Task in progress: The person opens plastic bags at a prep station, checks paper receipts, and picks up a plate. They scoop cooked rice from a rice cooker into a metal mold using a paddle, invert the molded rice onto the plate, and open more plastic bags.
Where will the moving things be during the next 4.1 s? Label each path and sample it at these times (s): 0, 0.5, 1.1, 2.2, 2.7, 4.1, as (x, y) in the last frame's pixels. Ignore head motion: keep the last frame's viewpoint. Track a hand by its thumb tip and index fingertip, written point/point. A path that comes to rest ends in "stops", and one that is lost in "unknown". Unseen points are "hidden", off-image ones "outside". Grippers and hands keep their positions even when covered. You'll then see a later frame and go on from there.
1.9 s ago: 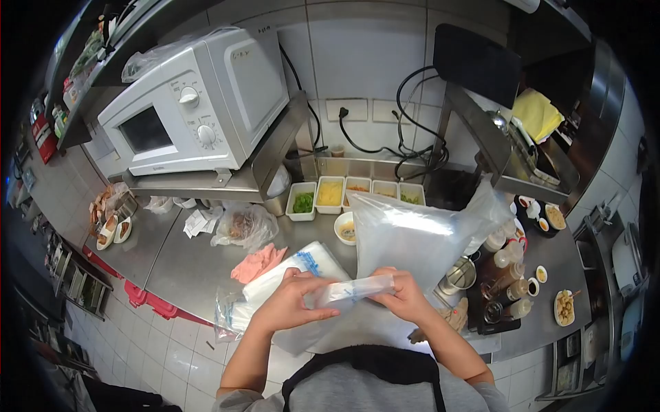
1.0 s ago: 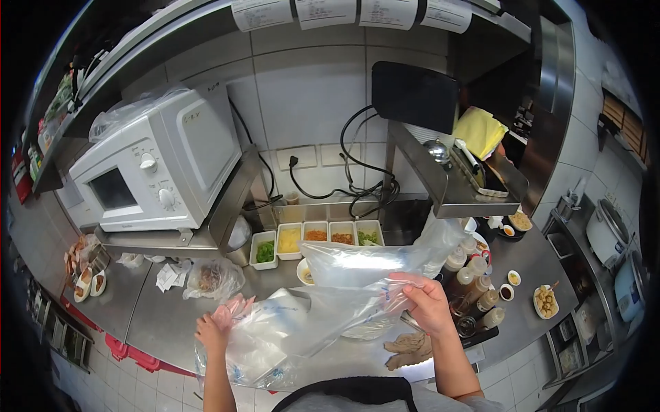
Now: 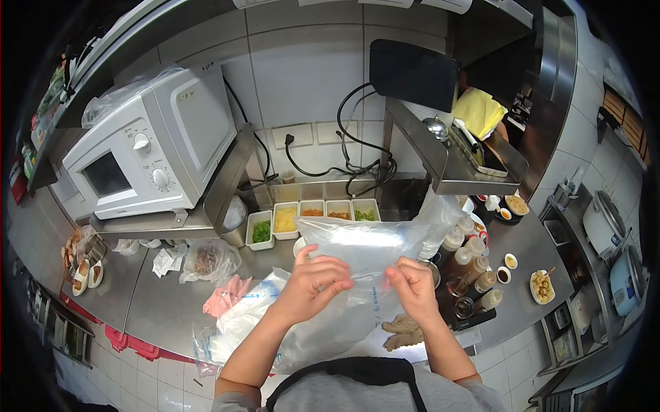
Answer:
clear plastic bag with blue print: (345, 314) (370, 318) (351, 274) (359, 259) stops
clear plastic bag with blue print: (258, 324) (258, 324) (258, 324) (258, 324) (253, 319) (361, 321)
left hand: (349, 285)/(344, 286) (362, 321)/(365, 322) (317, 246)/(325, 246) (368, 338)/(365, 335) (239, 305)/(233, 300) (345, 322)/(350, 342)
right hand: (386, 273)/(389, 284) (418, 262)/(411, 275) (402, 251)/(401, 245) (386, 335)/(389, 333) (368, 333)/(370, 323) (409, 265)/(393, 281)

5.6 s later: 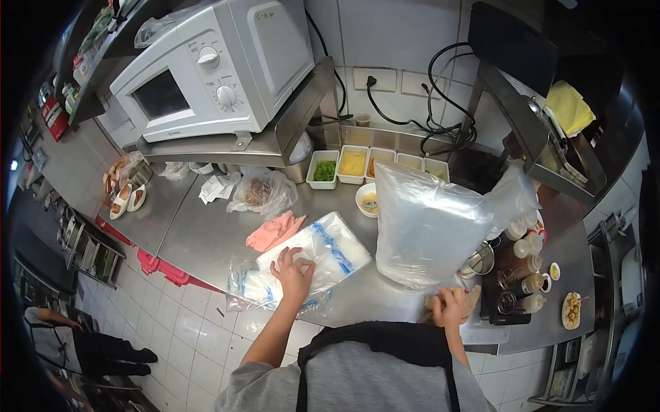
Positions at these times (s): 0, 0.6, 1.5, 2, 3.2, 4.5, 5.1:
stack of plates covered in clear plastic: (426, 232) (426, 232) (426, 232) (426, 232) (426, 232) (426, 232) (427, 266)
clear plastic bag with blue print: (315, 257) (377, 280) (448, 263) (460, 269) (441, 243) (423, 240) (423, 262)
left hand: (313, 267)/(310, 265) (339, 290)/(319, 226) (258, 233)/(246, 230) (391, 231)/(396, 202) (386, 144)/(393, 159) (389, 247)/(392, 243) (373, 276)/(367, 266)
right hand: (435, 300)/(440, 291) (400, 277)/(404, 259) (495, 260)/(480, 243) (482, 272)/(469, 249) (501, 208)/(504, 213) (438, 255)/(433, 252) (441, 285)/(442, 278)

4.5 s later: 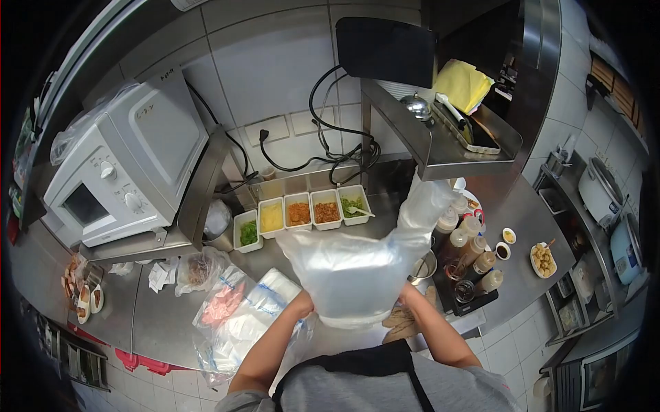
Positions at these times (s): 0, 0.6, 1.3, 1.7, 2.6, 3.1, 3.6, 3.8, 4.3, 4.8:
stack of plates covered in clear plastic: (351, 281) (354, 295) (366, 284) (346, 276) stops
clear plastic bag with blue print: (349, 273) (354, 295) (359, 278) (358, 251) (358, 251) (358, 251) (358, 251) (358, 251) hidden hidden
clear plastic bag with blue print: (237, 319) (237, 319) (237, 319) (248, 320) (282, 330) (293, 362) (321, 382) (347, 382) (363, 293) (354, 274)
left hand: (327, 286)/(330, 280) (321, 317)/(313, 310) (358, 320)/(342, 296) (289, 317)/(265, 301) (255, 303)/(247, 298) (285, 343)/(282, 330) (312, 343)/(307, 355) (324, 320)/(318, 337) (305, 206)/(307, 217) (324, 288)/(323, 282)
right hand: (376, 277)/(371, 274) (391, 301)/(390, 295) (384, 299)/(384, 290) (406, 317)/(411, 304) (310, 316)/(301, 303) (312, 333)/(315, 323) (329, 317)/(334, 317) (368, 299)/(359, 312) (406, 229)/(402, 234) (383, 280)/(384, 274)

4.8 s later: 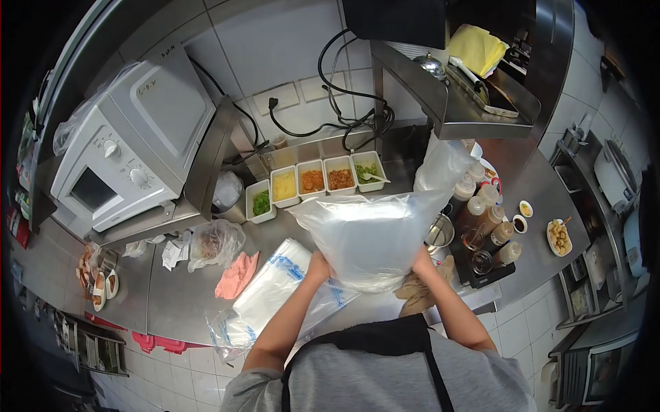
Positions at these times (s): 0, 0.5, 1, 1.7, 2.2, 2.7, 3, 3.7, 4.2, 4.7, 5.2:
pack of plastic bags with blue print: (268, 288) (268, 288) (268, 288) (268, 288) (278, 291) (238, 291) (237, 297) stops
clear plastic bag with blue print: (369, 237) (352, 228) stops
clear plastic bag with blue print: hidden (287, 290) (323, 311) (329, 254) (433, 287) (365, 300) (359, 280) (340, 285) (343, 298) (340, 292) (332, 298)
clear plastic bag with blue print: hidden hidden hidden (275, 316) (295, 320) (292, 341) stops
left hand: (339, 256)/(338, 250) (317, 273)/(311, 265) (317, 307)/(313, 302) (250, 281)/(243, 273) (290, 287)/(272, 269) (266, 269)/(235, 252) (318, 290)/(325, 278) (266, 265)/(275, 285) (302, 278)/(332, 275) (297, 282)/(298, 274) (277, 275)/(281, 272)
right hand: (399, 248)/(400, 242) (418, 271)/(420, 264) (341, 302)/(338, 287) (409, 252)/(417, 247) (509, 247)/(510, 230) (387, 295)/(383, 280) (386, 239)/(383, 215) (400, 231)/(396, 227) (375, 261)/(373, 251) (382, 252)/(386, 248) (383, 257)/(385, 255)

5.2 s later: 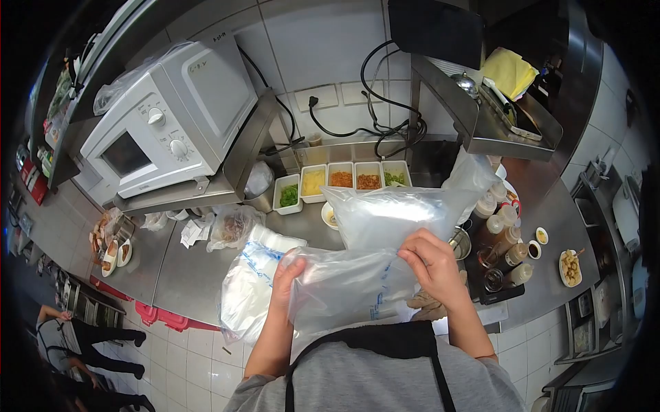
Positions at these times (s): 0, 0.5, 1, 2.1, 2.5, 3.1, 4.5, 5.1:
stack of plates covered in clear plastic: (389, 225) (389, 225) (389, 225) (389, 225) (389, 225) (389, 225) (390, 250) (392, 228)
clear plastic bag with blue print: (351, 288) (369, 268) (379, 281) (383, 243) (386, 236) (386, 239) (389, 248) (394, 219)
clear plastic bag with blue print: hidden (276, 294) (280, 272) stops
left hand: (301, 260)/(305, 258) (240, 253)/(245, 261) (313, 247)/(307, 219) (340, 219)/(345, 224) (357, 245)/(361, 244) (363, 245)/(365, 239) (381, 294)/(375, 271) (406, 313)/(407, 300)
right hand: (404, 255)/(407, 253) (444, 263)/(451, 256) (392, 271)/(395, 268) (434, 217)/(433, 217) (417, 245)/(417, 244) (414, 238)/(409, 234) (401, 292)/(404, 267) (422, 301)/(433, 281)

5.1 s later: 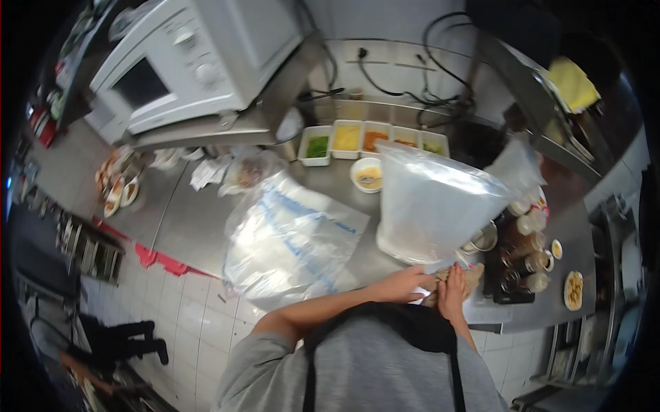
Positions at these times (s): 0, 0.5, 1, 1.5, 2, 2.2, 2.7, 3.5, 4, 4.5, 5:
clear plastic bag with blue print: (304, 235) (294, 234) (304, 229) (414, 278) (421, 269) (430, 275) (426, 276) (422, 233) (416, 203) (427, 200) (427, 200)
left hand: (423, 295)/(426, 282) (316, 216)/(304, 202) (321, 226)/(316, 222) (397, 270)/(400, 234) (384, 223)/(378, 222) (406, 262)/(388, 271) (390, 201)/(397, 234) (389, 131)/(396, 146) (389, 218)/(386, 212) outside (445, 361)/(455, 343)
right hand: (438, 285)/(453, 267) (447, 283)/(449, 275) (422, 267)/(427, 247) (429, 274)/(435, 250) (450, 246)/(452, 247) (444, 240)/(448, 247) (444, 251)/(444, 252) (501, 188)/(501, 191) (440, 235)/(444, 230) (448, 250)/(445, 244) (447, 252)/(444, 248)

